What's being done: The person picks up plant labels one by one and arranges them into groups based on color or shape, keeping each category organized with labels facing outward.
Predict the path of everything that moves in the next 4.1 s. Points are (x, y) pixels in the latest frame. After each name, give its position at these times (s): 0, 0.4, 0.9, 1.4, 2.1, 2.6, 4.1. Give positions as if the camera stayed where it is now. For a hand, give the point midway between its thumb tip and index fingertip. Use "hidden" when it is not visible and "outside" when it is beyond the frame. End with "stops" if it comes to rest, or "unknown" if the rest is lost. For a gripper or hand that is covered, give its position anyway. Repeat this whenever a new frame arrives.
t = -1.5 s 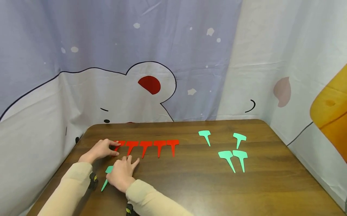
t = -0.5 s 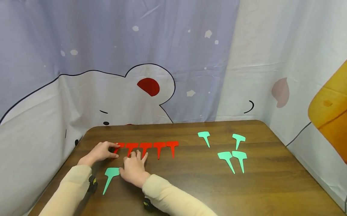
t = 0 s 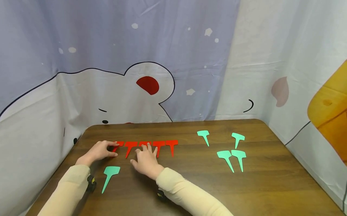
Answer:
left hand: (120, 149) (120, 149) (119, 148) (116, 151) (114, 156) (114, 159) (115, 170)
right hand: (134, 155) (146, 151) (160, 145) (170, 142) (184, 138) (191, 137) (205, 138)

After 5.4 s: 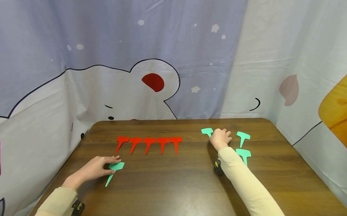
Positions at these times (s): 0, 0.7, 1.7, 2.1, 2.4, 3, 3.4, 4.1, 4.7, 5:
mint green T-shaped plant label: (208, 133) (208, 132) (207, 131) (206, 131) (206, 131) (203, 131) (197, 132) (182, 137) (171, 141) (163, 145)
right hand: (213, 137) (213, 136) (211, 137) (211, 137) (211, 137) (206, 139) (199, 140) (184, 146) (173, 151) (168, 154)

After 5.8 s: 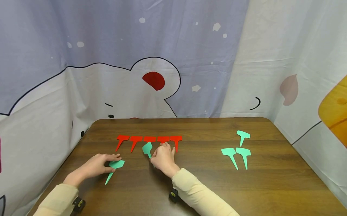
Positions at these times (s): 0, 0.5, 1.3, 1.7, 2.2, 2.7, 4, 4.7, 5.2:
mint green T-shaped plant label: (147, 150) (142, 154) (140, 158) (139, 159) (135, 162) (131, 164) stops
right hand: (155, 159) (151, 163) (147, 165) (143, 166) (138, 168) (134, 170) (148, 155) (166, 153) (184, 152)

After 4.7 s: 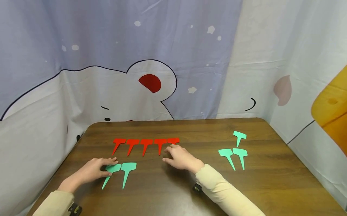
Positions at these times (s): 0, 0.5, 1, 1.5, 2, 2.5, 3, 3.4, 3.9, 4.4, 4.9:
right hand: (164, 155) (182, 153) (200, 156) (213, 156) (223, 155) (230, 156) (229, 159) (228, 160) (229, 159) stops

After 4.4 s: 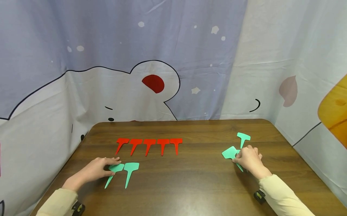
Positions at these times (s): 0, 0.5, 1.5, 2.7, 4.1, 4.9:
mint green T-shaped plant label: (231, 154) (231, 153) (222, 151) (200, 152) (162, 160) (151, 163)
right hand: (233, 161) (233, 159) (224, 157) (201, 157) (164, 165) (156, 168)

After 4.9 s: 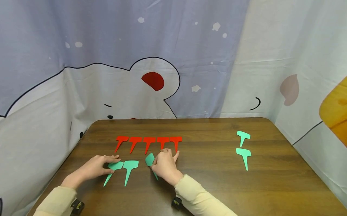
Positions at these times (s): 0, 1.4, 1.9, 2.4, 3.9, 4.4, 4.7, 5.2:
mint green T-shaped plant label: (151, 161) (146, 164) (146, 164) stops
right hand: (155, 167) (151, 168) (150, 167) (148, 167) (157, 153) (171, 149) (181, 149) (196, 149)

